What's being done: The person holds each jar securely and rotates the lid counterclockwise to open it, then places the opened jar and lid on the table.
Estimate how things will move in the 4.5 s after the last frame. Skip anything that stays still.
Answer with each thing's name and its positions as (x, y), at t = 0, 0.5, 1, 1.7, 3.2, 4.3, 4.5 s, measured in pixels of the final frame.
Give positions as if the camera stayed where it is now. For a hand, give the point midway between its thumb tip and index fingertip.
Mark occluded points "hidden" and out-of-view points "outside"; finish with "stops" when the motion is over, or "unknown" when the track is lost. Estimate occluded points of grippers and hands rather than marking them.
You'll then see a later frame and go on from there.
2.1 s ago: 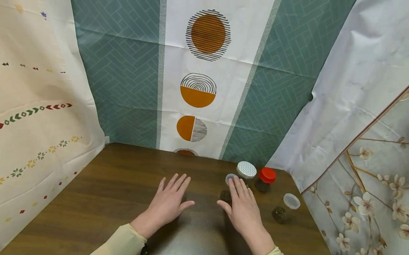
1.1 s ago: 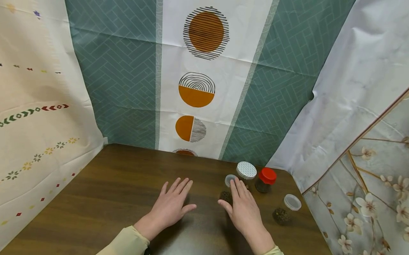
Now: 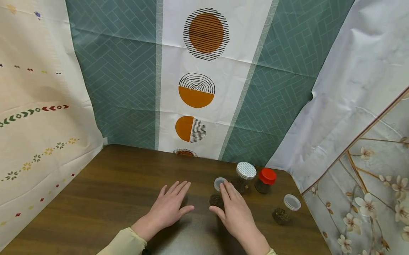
small clear jar with dark contents: (218, 195) (212, 198) (205, 200) (196, 204) (195, 203) stops
small translucent round lid: (220, 184) (214, 186) (208, 190) (199, 195) (202, 194) stops
left hand: (190, 196) (190, 197) (191, 199) (192, 203) (193, 208) (188, 208) (188, 208)
right hand: (214, 196) (208, 200) (201, 203) (194, 208) (197, 207) (198, 193) (199, 193)

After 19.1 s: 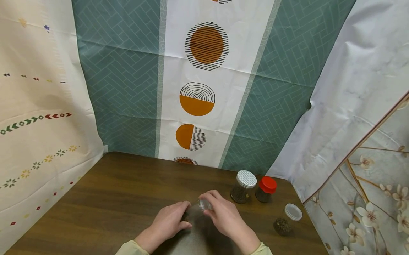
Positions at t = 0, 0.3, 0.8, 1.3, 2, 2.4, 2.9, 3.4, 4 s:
small clear jar with dark contents: (192, 211) (192, 211) (192, 211) (192, 211) (189, 208) (183, 205) (175, 201) (167, 195) (164, 190)
small translucent round lid: (204, 205) (205, 205) (204, 203) (204, 204) (206, 201) (206, 202) (203, 201) (193, 197) (188, 193)
left hand: (188, 219) (189, 218) (189, 219) (188, 219) (187, 215) (180, 212) (172, 209) (164, 202) (161, 197)
right hand: (199, 207) (197, 207) (198, 204) (199, 207) (201, 202) (200, 202) (197, 202) (189, 197) (184, 194)

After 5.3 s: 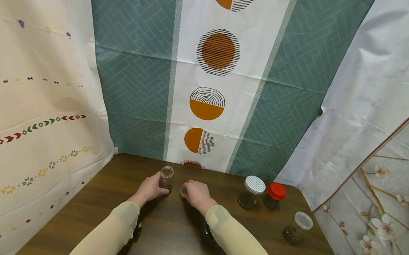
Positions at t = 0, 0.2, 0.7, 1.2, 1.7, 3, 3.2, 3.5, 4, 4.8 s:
left hand: (164, 187) (164, 187) (164, 185) (163, 185) (163, 185) (160, 178) (160, 179) (162, 184) (165, 192) (180, 204)
right hand: (180, 192) (180, 193) (179, 193) (180, 190) (180, 190) (182, 199) (186, 201) (192, 205) (201, 213) (222, 221)

